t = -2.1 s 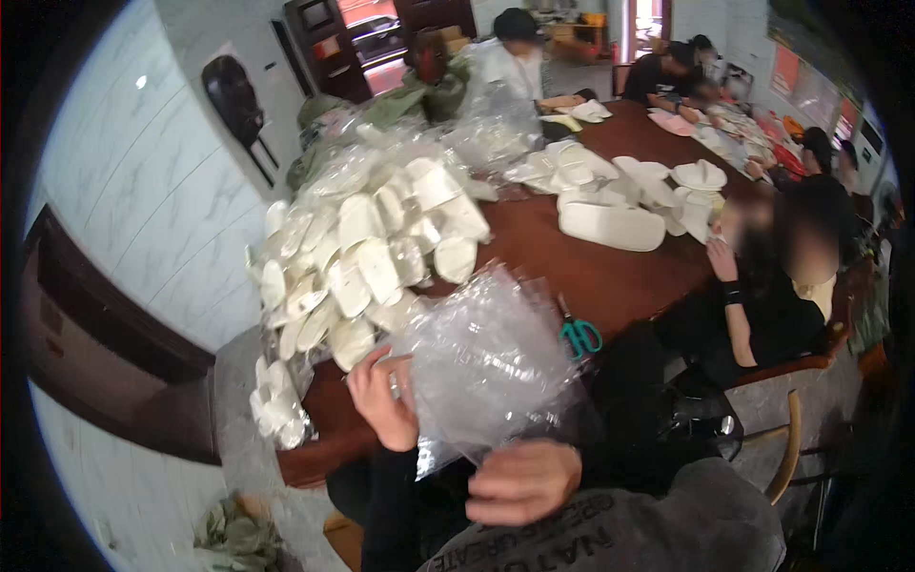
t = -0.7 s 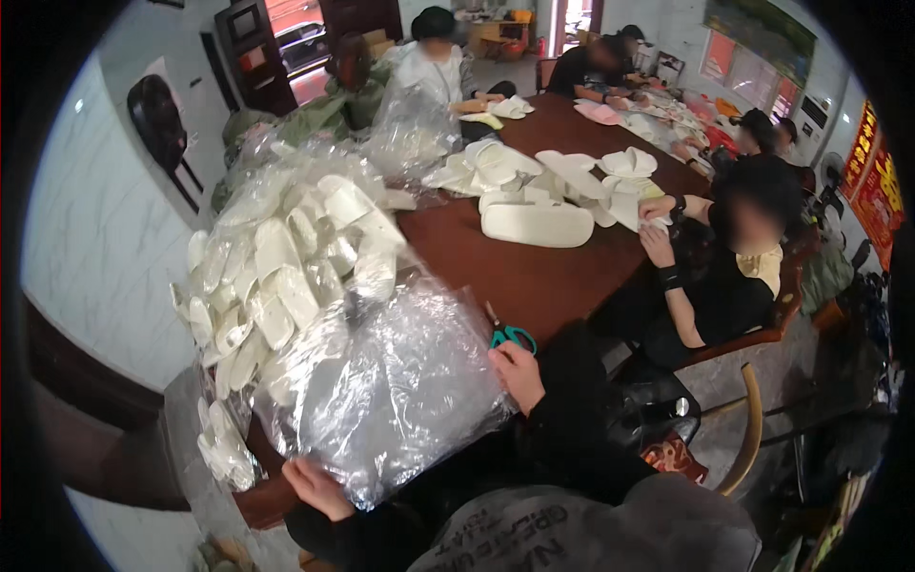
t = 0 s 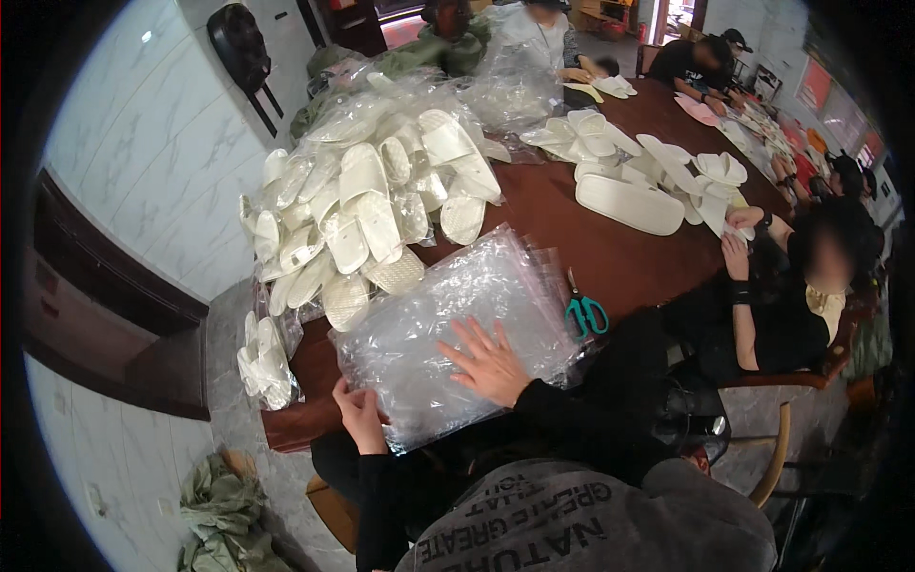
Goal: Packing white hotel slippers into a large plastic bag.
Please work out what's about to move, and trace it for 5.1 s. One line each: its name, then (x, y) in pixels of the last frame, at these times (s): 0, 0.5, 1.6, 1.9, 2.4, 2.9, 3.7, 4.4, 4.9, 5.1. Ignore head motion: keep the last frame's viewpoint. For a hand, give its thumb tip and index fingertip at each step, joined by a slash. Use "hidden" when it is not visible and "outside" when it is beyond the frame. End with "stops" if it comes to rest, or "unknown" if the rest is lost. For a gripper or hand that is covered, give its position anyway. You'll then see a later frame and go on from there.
stack of clear plastic bags: (450, 340) (467, 330) (459, 344) stops
pair of white slippers: (265, 362) (265, 362) (265, 362) (265, 362) (265, 362) (265, 362) (223, 336) (459, 340) stops
clear plastic bag: (269, 366) (269, 366) (269, 366) (269, 366) (269, 366) (269, 366) (220, 328) (466, 352) (476, 350) (476, 350)
right hand: (454, 377)/(442, 344) (510, 346)/(507, 316) (653, 463)/(657, 463) (579, 387)/(578, 381) (500, 303)/(494, 279) (500, 349)/(486, 323) (476, 363)/(461, 338) (491, 356)/(481, 342) (566, 300)/(567, 298) (573, 310)/(575, 316)

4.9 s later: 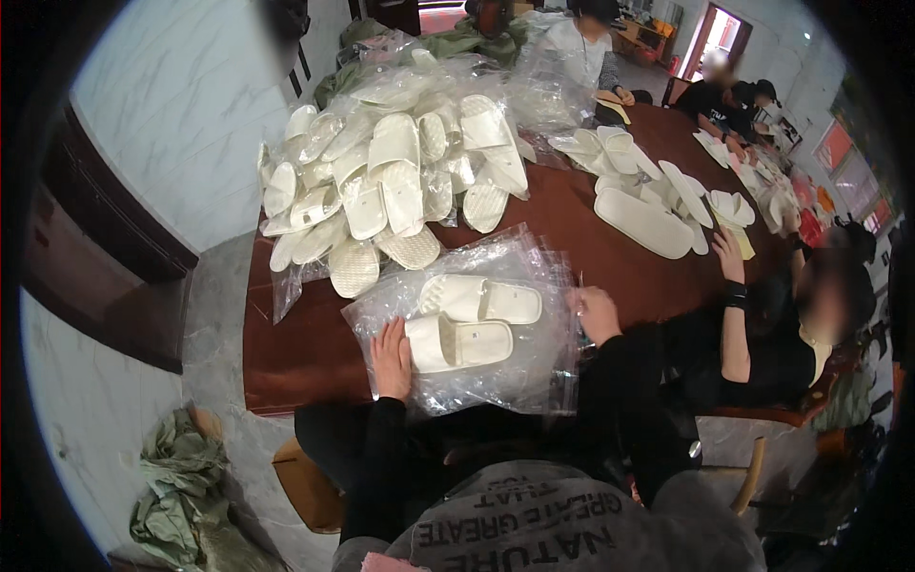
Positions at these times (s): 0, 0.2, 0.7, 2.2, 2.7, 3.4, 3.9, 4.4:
pair of white slippers: (469, 322) (469, 322) (469, 322) (473, 292) (467, 333) (588, 240) (601, 261) (615, 205)
clear plastic bag: (479, 336) (479, 336) (485, 331) (472, 318) (467, 332) (467, 322) stops
teal-handled scissors: (582, 297) (585, 305) (591, 317) stops
right hand: (574, 302)/(575, 299) (580, 311)/(580, 318) (547, 332)/(538, 323) (499, 293)/(482, 276) (478, 320)/(464, 313) (605, 242)/(607, 236) (617, 250)/(614, 241) (525, 152)/(533, 131)

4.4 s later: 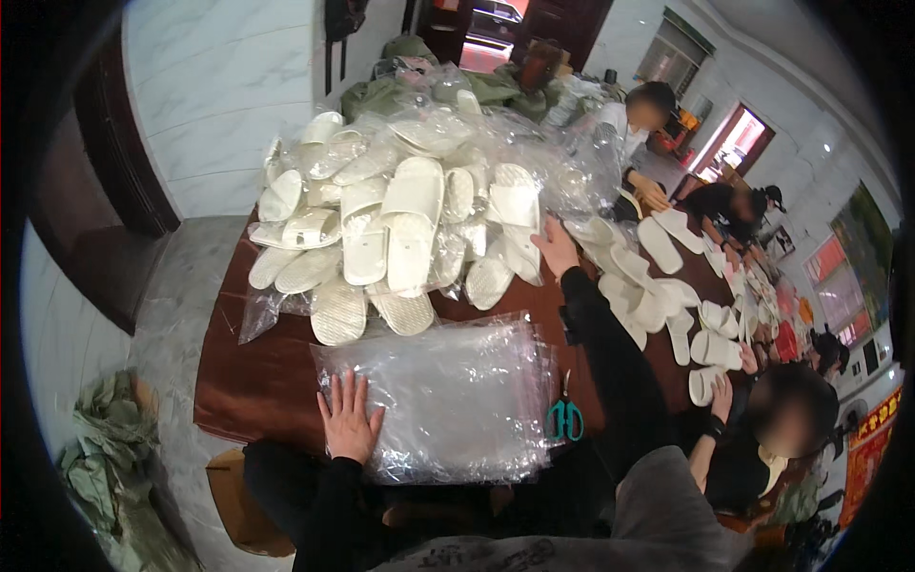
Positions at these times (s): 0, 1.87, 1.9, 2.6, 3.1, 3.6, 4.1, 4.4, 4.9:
pair of white slippers: (515, 222) (515, 222) (515, 222) (515, 222) (515, 222) (415, 399) (390, 415) (391, 410) (400, 413)
clear plastic bag: (518, 225) (441, 409) (441, 410) (452, 405) (451, 402) (435, 406) (416, 416) stops
right hand: (531, 236)/(544, 215) (513, 372)/(519, 386) (507, 373)/(518, 384) (519, 381)/(528, 382) (523, 387)/(514, 383) (438, 408)/(429, 389) (419, 412)/(398, 397) (418, 407)/(397, 396) (421, 411)/(410, 405)

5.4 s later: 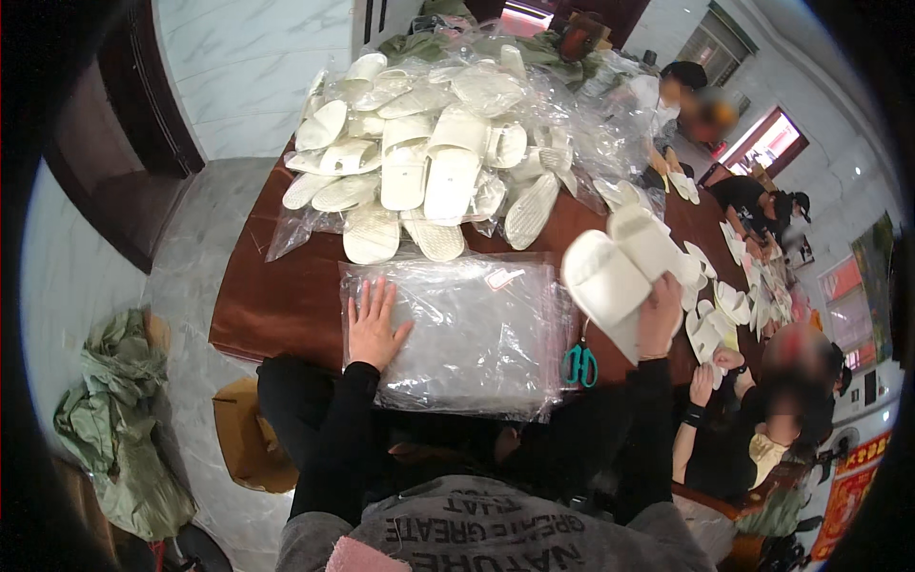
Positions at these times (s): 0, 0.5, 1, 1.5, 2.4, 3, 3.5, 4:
pair of white slippers: (626, 279) (491, 338) (494, 339) (488, 336) (498, 338) (519, 343) (489, 344) (465, 343)
left hand: (408, 325)/(391, 285) (404, 323)/(388, 286) (416, 338)/(416, 330) (508, 374)/(497, 340) (512, 358)/(515, 351) (411, 360)/(426, 373) (179, 423)/(187, 416) (214, 415)/(213, 404)
right hand: (641, 292)/(644, 274) (532, 328)/(530, 319) (569, 358)/(582, 340) (567, 363)/(582, 351) unknown

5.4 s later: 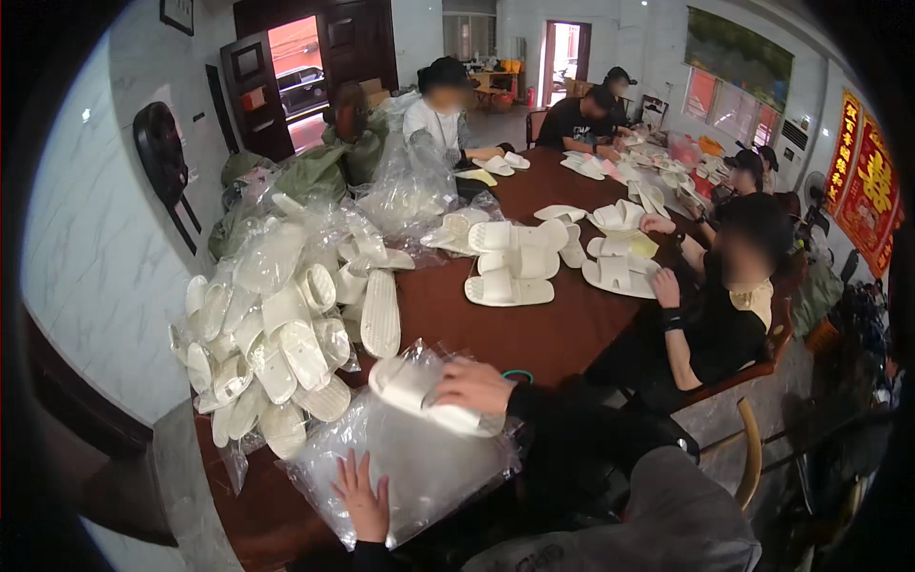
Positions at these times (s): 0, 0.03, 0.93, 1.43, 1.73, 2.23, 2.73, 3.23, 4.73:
pair of white slippers: (436, 396) (441, 389) (453, 228) (453, 228) (453, 228) (453, 228) (453, 228) (453, 228) hidden
pair of white slippers: (457, 232) (457, 232) (457, 232) (449, 230) (429, 216) (495, 211) (497, 222) (496, 226) (519, 233)
clear plastic bag: (453, 233) (453, 233) (453, 233) (447, 229) (425, 207) (492, 211) (494, 222) (491, 224) (466, 139)
left hand: (391, 478)/(362, 451) (386, 483)/(358, 456) (382, 485)/(355, 467) stops
right hand: (444, 405)/(443, 399) (447, 395)/(446, 388) (458, 278)/(460, 275) (454, 233)/(456, 229) (460, 169)/(451, 171) (521, 220)/(526, 208) (506, 243)/(501, 237) (492, 245)/(494, 234) (491, 96)/(483, 90)

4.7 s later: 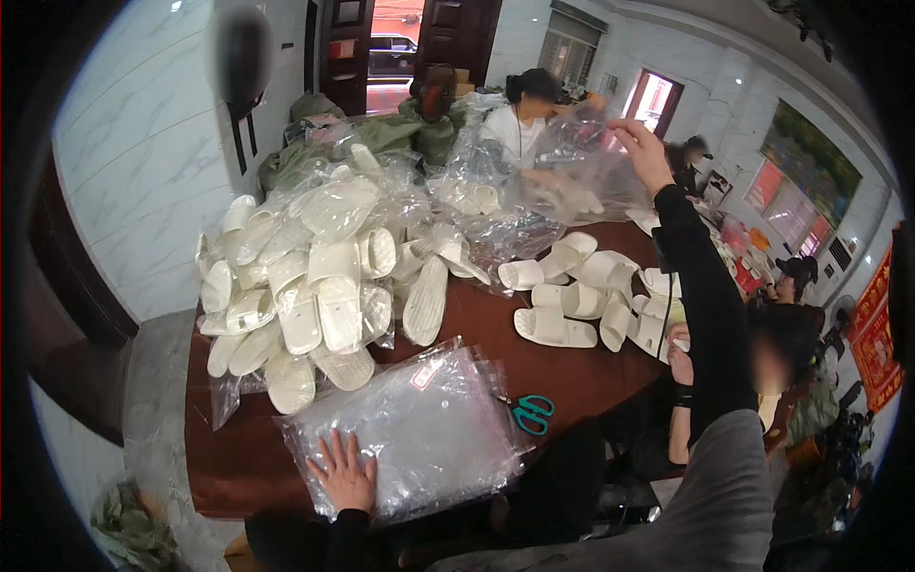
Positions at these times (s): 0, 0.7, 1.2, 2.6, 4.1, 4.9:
clear plastic bag: (586, 164) (420, 457) (414, 433) (406, 430) (407, 432) hidden
clear plastic bag: hidden hidden hidden hidden (572, 257) (403, 426)
left hand: (372, 463)/(350, 438) (371, 456)/(352, 430) (369, 456)/(344, 429) (360, 457)/(335, 430) (359, 463)/(323, 440) (333, 460)/(325, 449)
right hand: (617, 133)/(611, 124) (356, 394)/(356, 388) (347, 430)/(338, 414) (443, 405)/(429, 383) (577, 284)/(572, 267) (498, 382)/(518, 361)

